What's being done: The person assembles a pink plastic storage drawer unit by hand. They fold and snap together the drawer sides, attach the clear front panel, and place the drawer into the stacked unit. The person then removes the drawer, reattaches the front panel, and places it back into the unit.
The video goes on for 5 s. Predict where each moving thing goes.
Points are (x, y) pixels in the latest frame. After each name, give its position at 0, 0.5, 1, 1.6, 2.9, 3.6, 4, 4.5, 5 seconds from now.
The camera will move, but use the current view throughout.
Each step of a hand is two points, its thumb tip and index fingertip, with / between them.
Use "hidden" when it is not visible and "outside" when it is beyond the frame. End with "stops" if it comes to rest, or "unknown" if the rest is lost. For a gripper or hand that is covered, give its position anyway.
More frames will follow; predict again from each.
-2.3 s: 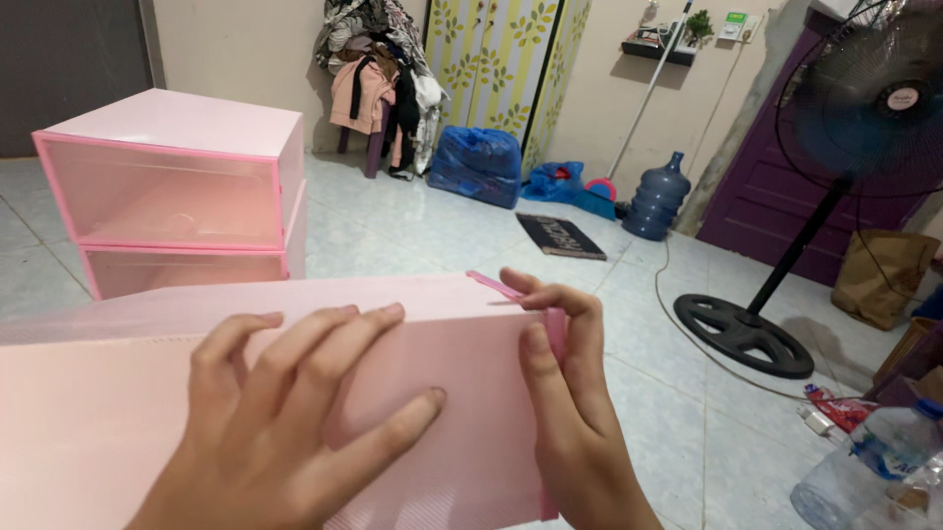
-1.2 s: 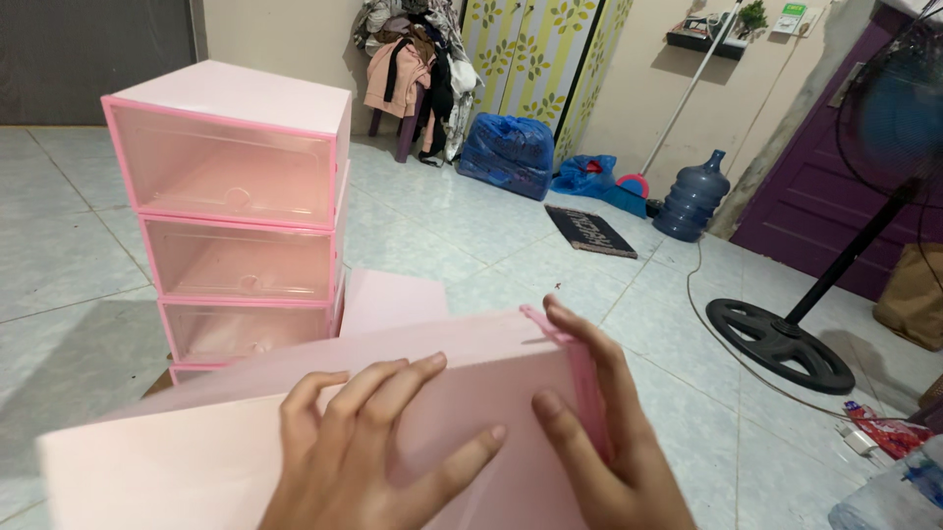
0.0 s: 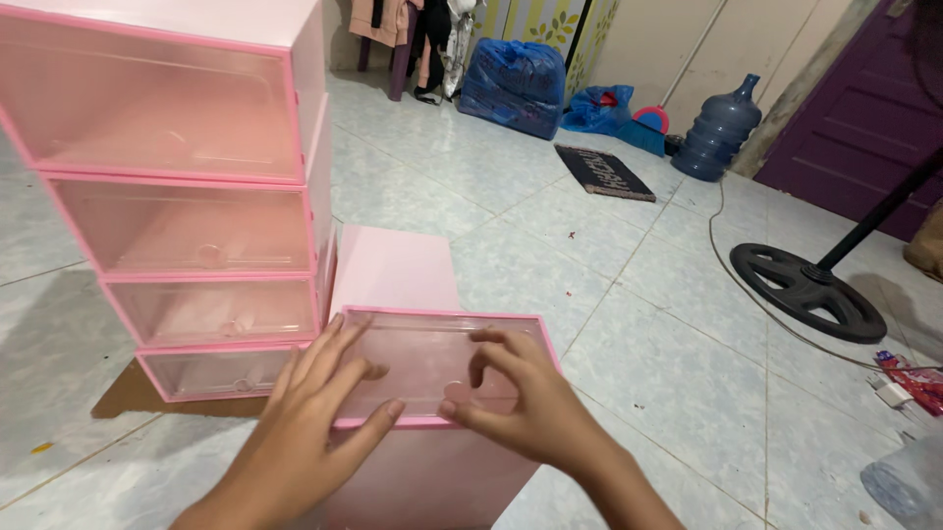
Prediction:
pink plastic storage box with clear hinged door: (430, 420) (436, 407) (429, 404) (434, 395) (441, 381) (435, 390) (444, 398) (452, 403) (475, 359)
left hand: (393, 414)/(380, 366) (427, 344)/(409, 303) (411, 319)/(392, 311) (410, 330)/(396, 309) (411, 385)/(340, 302) (369, 435)/(351, 373) (386, 466)/(392, 422) (406, 493)/(410, 458) (445, 418)/(455, 342)
right hand: (446, 409)/(479, 383) (447, 399)/(467, 367) (444, 393)/(478, 379) (434, 404)/(446, 391) (463, 381)/(469, 367) (431, 345)/(425, 302) (438, 436)/(433, 418) (421, 483)/(435, 449) (450, 383)/(467, 377)

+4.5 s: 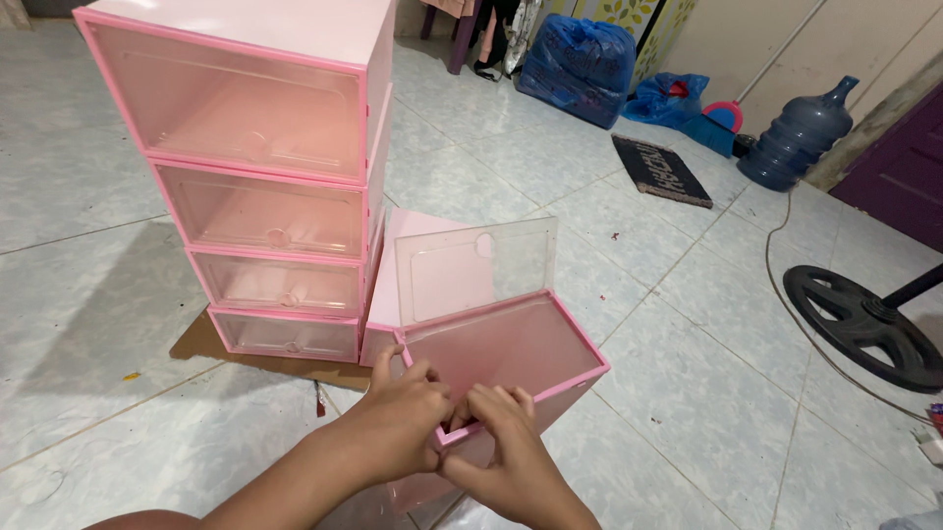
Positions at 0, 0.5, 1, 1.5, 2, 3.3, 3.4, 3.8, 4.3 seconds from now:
pink plastic storage box with clear hinged door: (483, 395) (510, 360) (504, 360) (520, 355) (502, 369) (493, 357) (493, 358) (485, 367) (487, 368)
left hand: (433, 464)/(440, 435) (477, 408)/(495, 342) (493, 394)/(504, 336) (474, 404)/(476, 369) (454, 421)/(439, 397) (502, 412)/(487, 375) (518, 407)/(495, 369) (520, 413)/(516, 369) (516, 405)/(489, 396)
right hand: (448, 460)/(464, 433) (484, 377)/(500, 374) (503, 367)/(524, 349) (469, 386)/(490, 374) (453, 387)/(457, 398) (510, 379)/(523, 377) (507, 383)/(522, 379) (516, 361)/(521, 380) (510, 381)/(517, 383)

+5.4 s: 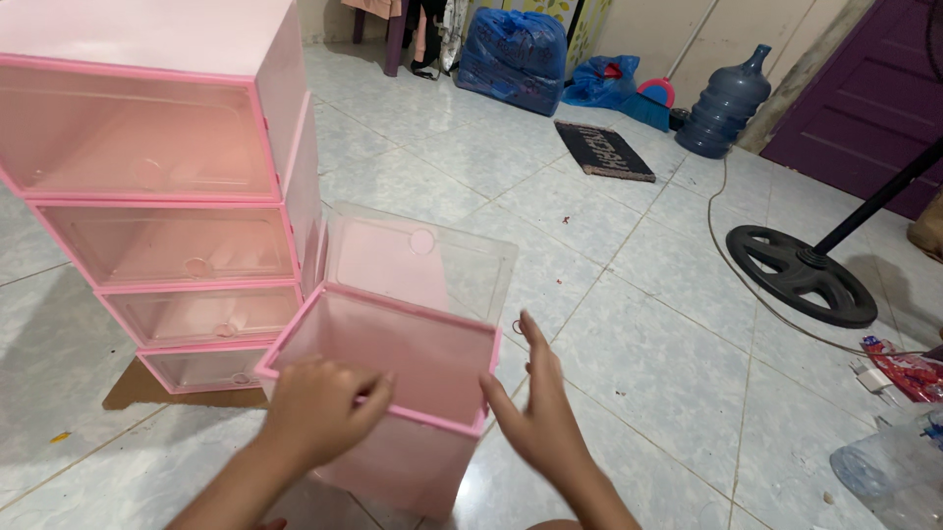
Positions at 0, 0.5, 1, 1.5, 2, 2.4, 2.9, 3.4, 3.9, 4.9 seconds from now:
pink plastic storage box with clear hinged door: (390, 395) (382, 400) (375, 397) (384, 398) (377, 400) (390, 400) (387, 390) (396, 396) (412, 397) (423, 390)
left hand: (391, 385)/(371, 401) (422, 454)/(402, 426) (463, 465)/(444, 446) (471, 451)/(463, 440) (440, 475)/(441, 458) (421, 477)/(403, 444) (433, 446)/(435, 429) (452, 453)/(448, 436) (450, 430)/(423, 412) (401, 412)/(383, 403)
right hand: (487, 370)/(520, 320) (468, 335)/(460, 337) (464, 336)/(468, 327) (465, 459)/(472, 397) (462, 474)/(473, 446) (454, 485)/(465, 454) (459, 453)/(453, 435) (485, 450)/(495, 440) (489, 434)/(486, 413) (435, 409)/(448, 402)

